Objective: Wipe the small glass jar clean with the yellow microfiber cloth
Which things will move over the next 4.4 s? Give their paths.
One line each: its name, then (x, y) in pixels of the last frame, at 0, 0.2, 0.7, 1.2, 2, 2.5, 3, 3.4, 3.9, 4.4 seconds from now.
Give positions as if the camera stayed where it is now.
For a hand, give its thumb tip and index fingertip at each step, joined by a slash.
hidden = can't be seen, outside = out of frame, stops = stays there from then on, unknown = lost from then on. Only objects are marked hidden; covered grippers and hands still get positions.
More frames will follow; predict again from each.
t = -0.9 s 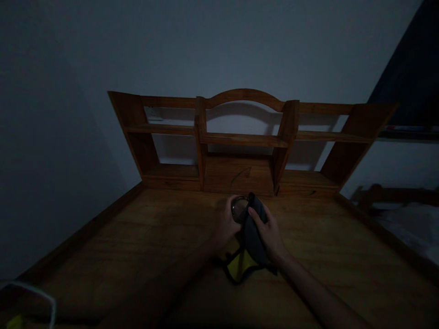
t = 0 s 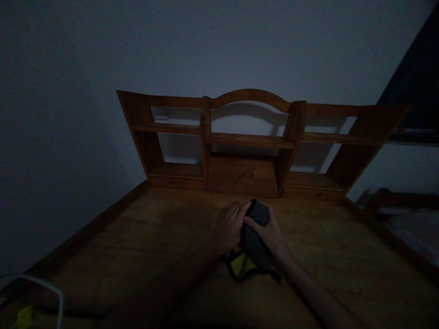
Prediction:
small glass jar with metal lid: (244, 211) (243, 210) (246, 212) (250, 222) (246, 215) (244, 211) (250, 217) (247, 214) (244, 209) (241, 210)
left hand: (249, 224)/(254, 203) (244, 214)/(246, 199) (255, 223)/(246, 197) (254, 234)/(260, 205) (254, 227)/(251, 201) (255, 225)/(245, 199) (256, 232)/(254, 202) (252, 232)/(258, 203) (255, 226)/(247, 199) (254, 222)/(240, 199)
right hand: (247, 217)/(257, 204) (246, 219)/(255, 201) (261, 208)/(258, 204) (261, 207)/(253, 207) (248, 217)/(254, 206) (255, 211)/(253, 208) (264, 207)/(257, 206) (258, 210)/(255, 208) (247, 219)/(253, 205) (255, 211)/(253, 208)

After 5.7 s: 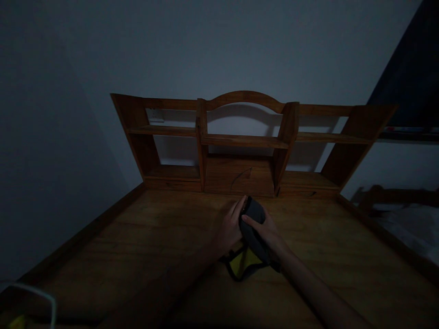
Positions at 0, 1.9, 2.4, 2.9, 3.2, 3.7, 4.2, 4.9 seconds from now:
small glass jar with metal lid: hidden (242, 208) (240, 211) (245, 220) (243, 216) (239, 211) stops
right hand: (246, 215)/(252, 204) (244, 219)/(253, 204) (256, 210)/(253, 206) (256, 208)/(256, 205) (245, 217)/(254, 206) (249, 214)/(249, 205) (258, 208)/(253, 205) (247, 215)/(255, 207)

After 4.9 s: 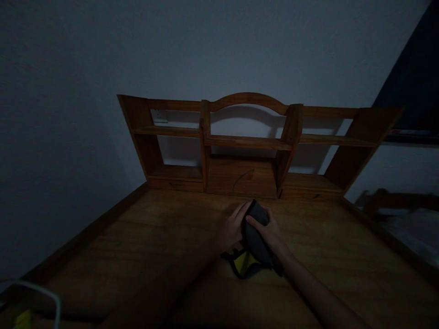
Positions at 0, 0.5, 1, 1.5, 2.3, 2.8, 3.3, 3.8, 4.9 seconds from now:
small glass jar with metal lid: (243, 213) (242, 214) (243, 214) (244, 214) (246, 216) (242, 212) (243, 211) (243, 211) (239, 204)
yellow and gray microfiber cloth: (254, 242) (255, 241) (256, 242) (255, 242) (257, 242) (254, 241) (254, 241) (256, 241) (245, 240)
left hand: (248, 224)/(253, 203) (253, 225)/(246, 199) (248, 228)/(254, 203) (252, 227)/(246, 198) (250, 227)/(248, 199) (249, 220)/(246, 199) (252, 223)/(243, 198) (250, 223)/(243, 198) (237, 212)/(239, 197)
right hand: (249, 217)/(257, 208) (253, 214)/(253, 207) (254, 212)/(258, 209) (258, 211)/(256, 205) (260, 211)/(260, 204) (249, 217)/(255, 203) (257, 213)/(255, 203) (260, 212)/(257, 204) (242, 230)/(240, 206)

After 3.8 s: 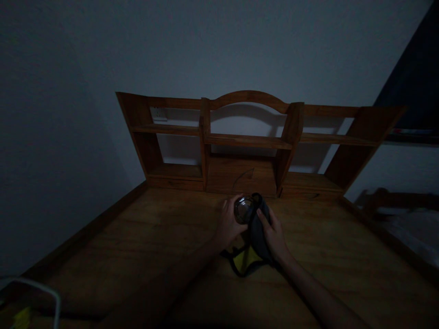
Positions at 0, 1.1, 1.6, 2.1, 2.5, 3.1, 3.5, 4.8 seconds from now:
small glass jar with metal lid: (243, 210) (239, 202) (244, 202) (240, 203) (242, 200) (243, 201) (240, 202) (237, 201)
yellow and gray microfiber cloth: (256, 239) (244, 239) (241, 241) (240, 239) (240, 238) (238, 239) (241, 238) (237, 238)
left hand: (249, 221)/(243, 197) (237, 211)/(239, 196) (235, 210)/(238, 195) (236, 211)/(237, 195) (237, 211)/(239, 195) (237, 210)/(239, 196) (237, 210)/(239, 196) (236, 208)/(233, 194)
right hand: (260, 211)/(257, 203) (242, 229)/(240, 205) (241, 233)/(236, 210) (245, 229)/(240, 210) (245, 229)/(239, 207) (244, 231)/(237, 210) (247, 228)/(243, 206) (243, 234)/(234, 213)

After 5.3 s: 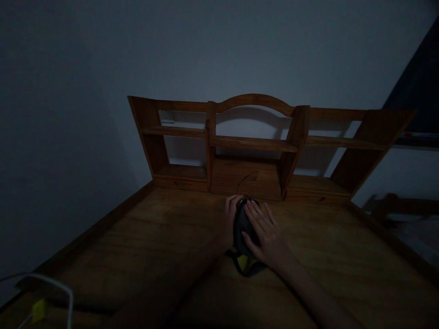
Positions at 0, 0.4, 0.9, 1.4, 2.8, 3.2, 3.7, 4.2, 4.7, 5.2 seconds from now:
small glass jar with metal lid: (243, 202) (240, 204) (240, 205) (241, 208) (248, 213) (250, 215) stops
yellow and gray microfiber cloth: (244, 239) (240, 240) (248, 239) (253, 240) (258, 247) stops
left hand: (240, 211)/(243, 198) (239, 208)/(237, 195) (237, 207)/(235, 195) (244, 209)/(238, 196) (249, 220)/(245, 200) (250, 222)/(248, 202) (251, 225)/(250, 203) stops
right hand: (248, 233)/(246, 209) (247, 238)/(240, 216) (256, 226)/(251, 207) (258, 219)/(254, 205) (253, 218)/(255, 205) (253, 218)/(256, 205) (256, 215)/(257, 205) stops

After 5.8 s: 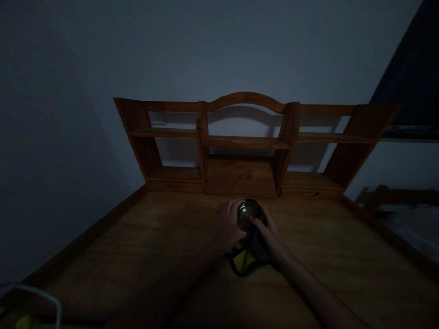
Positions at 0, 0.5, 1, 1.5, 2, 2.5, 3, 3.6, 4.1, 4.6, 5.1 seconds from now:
small glass jar with metal lid: (248, 216) (248, 216) (248, 216) (247, 216) (240, 213) (237, 208) (234, 202) (235, 208) (238, 210) (236, 208) (235, 207)
yellow and gray microfiber cloth: (255, 247) (255, 247) (255, 247) (255, 247) (249, 242) (245, 226) (246, 227) (250, 230) (250, 230) (248, 231) (246, 231)
right hand: (252, 216)/(252, 203) (252, 216)/(252, 203) (252, 215)/(252, 204) (255, 213)/(253, 204) (249, 223)/(249, 200) (237, 241)/(231, 214) (241, 242)/(233, 218) (250, 232)/(241, 215) (249, 234)/(241, 215) (250, 238)/(237, 222) (247, 239)/(236, 220)

